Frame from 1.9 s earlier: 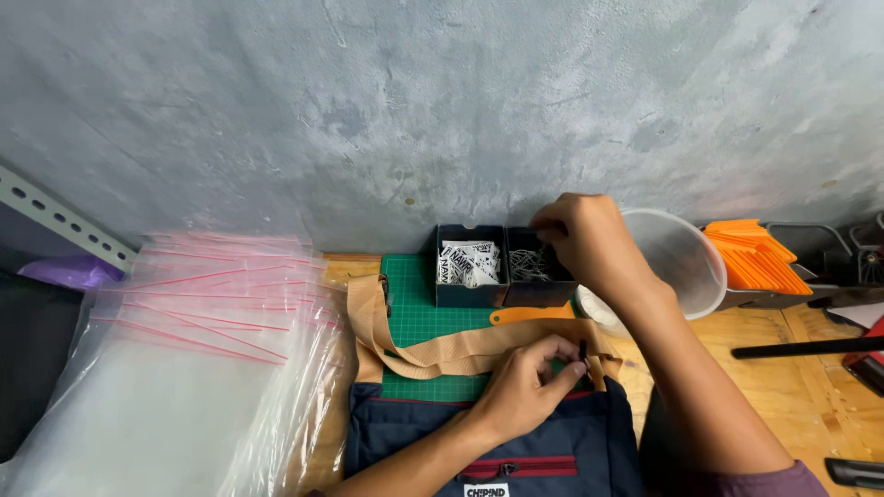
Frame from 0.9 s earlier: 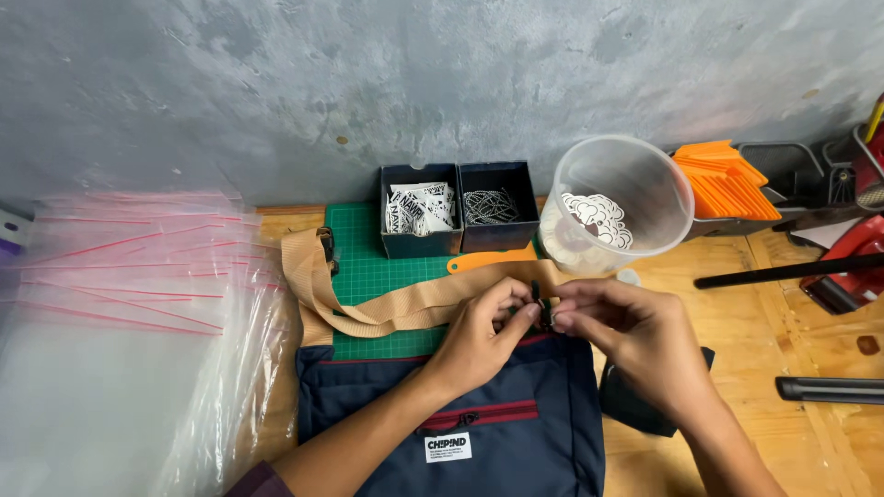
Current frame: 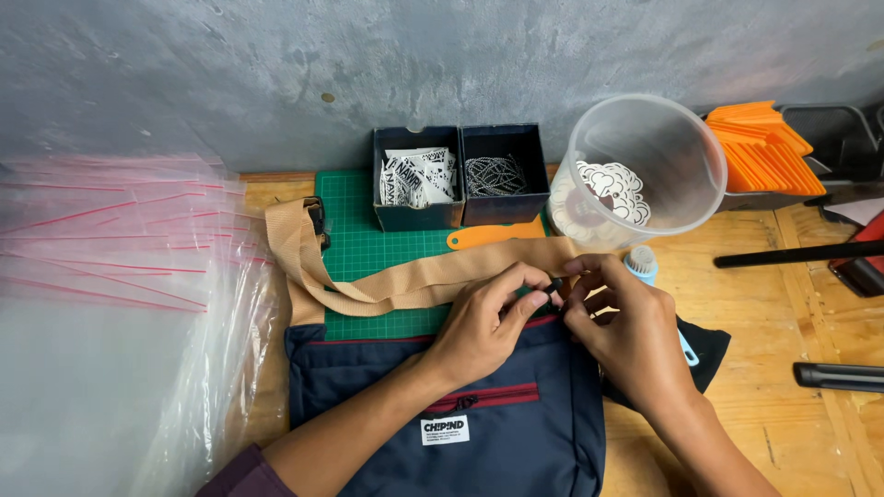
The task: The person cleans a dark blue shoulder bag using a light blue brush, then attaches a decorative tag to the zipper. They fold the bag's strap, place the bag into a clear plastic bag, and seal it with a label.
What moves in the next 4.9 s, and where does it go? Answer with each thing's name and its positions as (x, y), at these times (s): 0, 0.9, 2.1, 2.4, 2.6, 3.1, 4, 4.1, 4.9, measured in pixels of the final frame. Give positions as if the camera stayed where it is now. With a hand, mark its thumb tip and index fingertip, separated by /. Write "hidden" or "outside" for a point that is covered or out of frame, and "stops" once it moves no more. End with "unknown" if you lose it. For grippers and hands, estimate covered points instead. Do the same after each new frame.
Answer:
metal ball chain: (564, 297) (555, 297) (552, 301) (553, 302) (553, 309) (553, 306) hidden hidden (584, 294)
left hand: (543, 294)/(549, 293) (536, 284)/(546, 285) (537, 285)/(548, 286) (543, 315)/(543, 294) (539, 318)/(543, 295) (538, 304)/(537, 282) (544, 326)/(557, 283) (544, 326)/(561, 285) (570, 328)/(577, 276)
right hand: (576, 305)/(569, 277) (569, 308)/(568, 270) (563, 313)/(556, 266) (564, 315)/(556, 270) (565, 317)/(557, 270) (564, 312)/(556, 269) (566, 315)/(562, 281) (562, 315)/(562, 281) (584, 313)/(575, 307)

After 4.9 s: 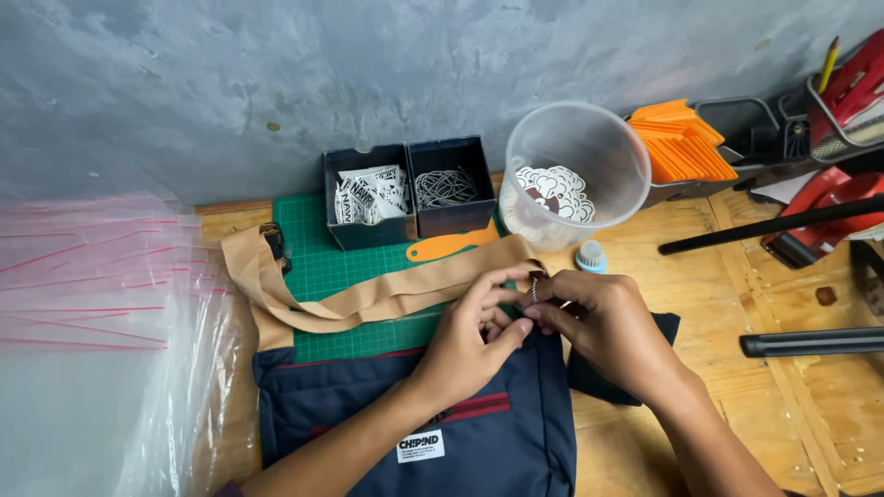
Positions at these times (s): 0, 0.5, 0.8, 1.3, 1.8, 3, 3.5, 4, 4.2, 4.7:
metal ball chain: (535, 291) (543, 301) (535, 306) (545, 310) (519, 294) (515, 293) (513, 313) (515, 304) (517, 306) (513, 296)
skull and crossbones tag: hidden hidden hidden (538, 186) (600, 315) (585, 338) (552, 355) stops
left hand: (525, 325)/(527, 276) (530, 316)/(536, 317) (530, 317)/(537, 319) (531, 316)/(535, 317) (528, 312)/(535, 314) (522, 308)/(529, 299) (533, 322)/(541, 314) (531, 320)/(540, 318) (533, 324)/(540, 323) (529, 320)/(536, 315)
right hand: (536, 309)/(528, 305) (592, 257)/(593, 248) (556, 207)/(583, 194) (556, 200)/(575, 182) (626, 289)/(611, 266) (587, 310)/(574, 306) (549, 347)/(541, 337) (552, 341)/(549, 314) (548, 339)/(545, 311) (555, 338)/(555, 307)

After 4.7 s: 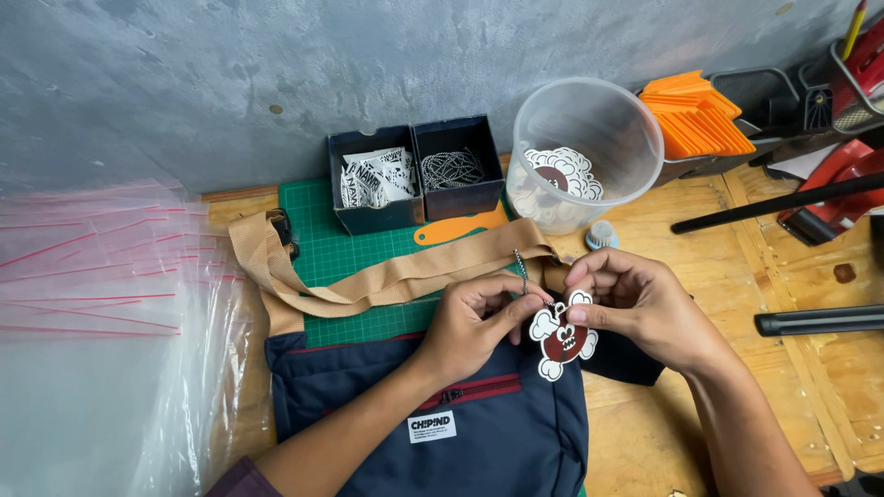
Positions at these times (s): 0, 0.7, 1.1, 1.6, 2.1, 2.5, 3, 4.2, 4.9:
metal ball chain: (524, 276) (533, 283) (538, 284) (535, 282) (538, 285) (545, 287) (553, 295) (535, 297) (529, 291)
skull and crossbones tag: (564, 337) (558, 340) (560, 335) (552, 338) (552, 331) (546, 336) (552, 336) (546, 334) (551, 327)
left hand: (539, 300)/(547, 295) (543, 306)/(551, 299) (542, 308)/(547, 299) (537, 304)/(544, 297) (543, 302)/(546, 282) (552, 307)/(555, 300) (547, 307)/(551, 309) (521, 297)/(524, 302) (523, 287)/(530, 286)
right hand: (566, 318)/(565, 287) (555, 321)/(556, 292) (559, 314)/(561, 286) (554, 318)/(549, 296) (560, 300)/(561, 288) (547, 306)/(560, 228) (558, 289)/(558, 292) (541, 306)/(542, 295) (532, 297)/(533, 295)

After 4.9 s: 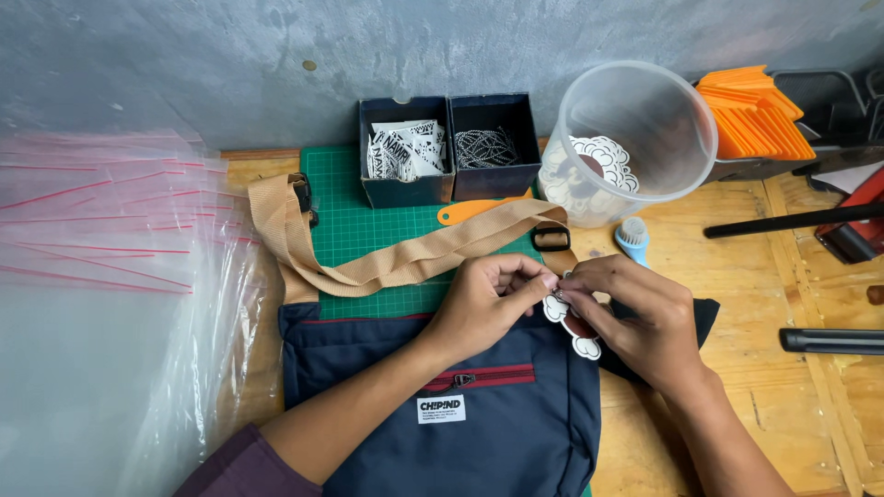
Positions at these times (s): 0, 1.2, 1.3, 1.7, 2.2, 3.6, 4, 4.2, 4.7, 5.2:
metal ball chain: (558, 284) (562, 283) (559, 286) (564, 281) (558, 279) (574, 273) (570, 277) (567, 277) (546, 317) (542, 316)
skull and crossbones tag: (577, 323) (575, 307) (575, 307) (579, 304) (581, 302) (585, 324) (577, 325) (572, 323) (538, 371) (535, 365)
left hand: (551, 280)/(557, 279) (552, 291)/(555, 283) (546, 286)/(549, 286) (553, 285)/(558, 275) (546, 278)/(549, 266) (552, 292)/(562, 284) (564, 291)/(564, 282) (562, 289)/(562, 279) (529, 266)/(530, 269) (398, 341)/(386, 334)
right hand: (562, 290)/(564, 289) (562, 285)/(571, 291) (561, 285)/(573, 292) (562, 283)/(573, 290) (560, 285)/(560, 279) (579, 291)/(580, 276) (575, 290)/(574, 282) (579, 288)/(573, 274) (557, 359)/(554, 364) (549, 314)/(546, 294)

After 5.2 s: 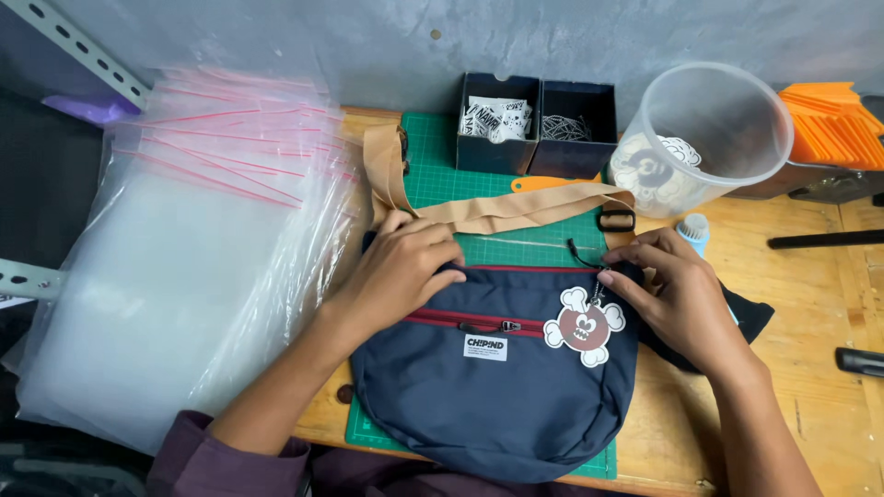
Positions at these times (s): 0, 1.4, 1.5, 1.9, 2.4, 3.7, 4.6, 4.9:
left hand: (464, 278)/(456, 268) (416, 246)/(399, 223) (419, 247)/(392, 211) (390, 222)/(392, 204) (373, 211)/(372, 209) (364, 212)/(362, 173) (378, 219)/(352, 181) (379, 221)/(352, 182)
right hand: (604, 280)/(604, 263) (479, 286)/(491, 279) (502, 287)/(514, 276) (557, 254)/(619, 281) (565, 253)/(572, 269) (513, 204)/(500, 212) (632, 171)/(619, 127) (597, 160)/(594, 141)

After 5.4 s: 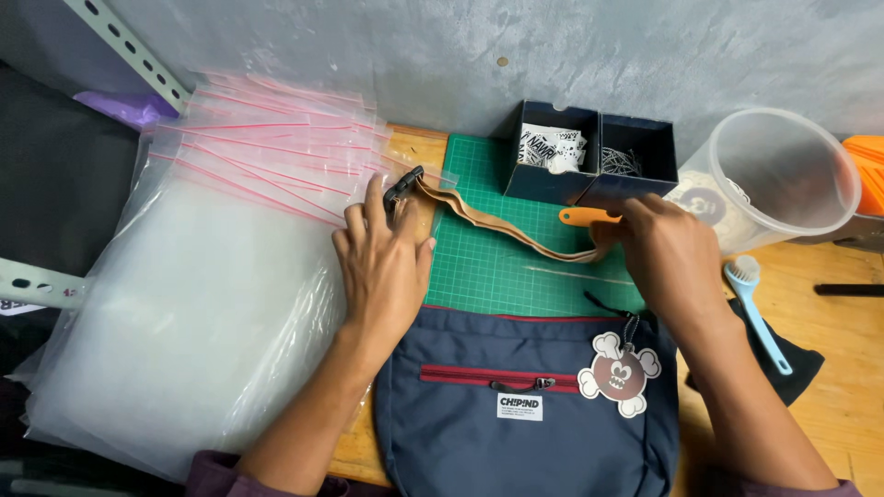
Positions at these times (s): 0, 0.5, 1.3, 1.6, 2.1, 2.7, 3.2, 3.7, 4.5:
left hand: (429, 243)/(413, 203) (433, 237)/(420, 183) (475, 261)/(484, 235) (502, 293)/(529, 239) (514, 282)/(515, 278) (529, 321)/(524, 308) (478, 277)/(458, 278) (465, 267)/(455, 262) (497, 293)/(478, 281)
right hand: (607, 226)/(618, 219) (713, 175)/(698, 160) (609, 259)/(598, 264) (555, 280)/(554, 280) (576, 265)/(567, 260) (515, 275)/(470, 277) (566, 262)/(568, 254) (595, 280)/(555, 252) (589, 281)/(578, 270)

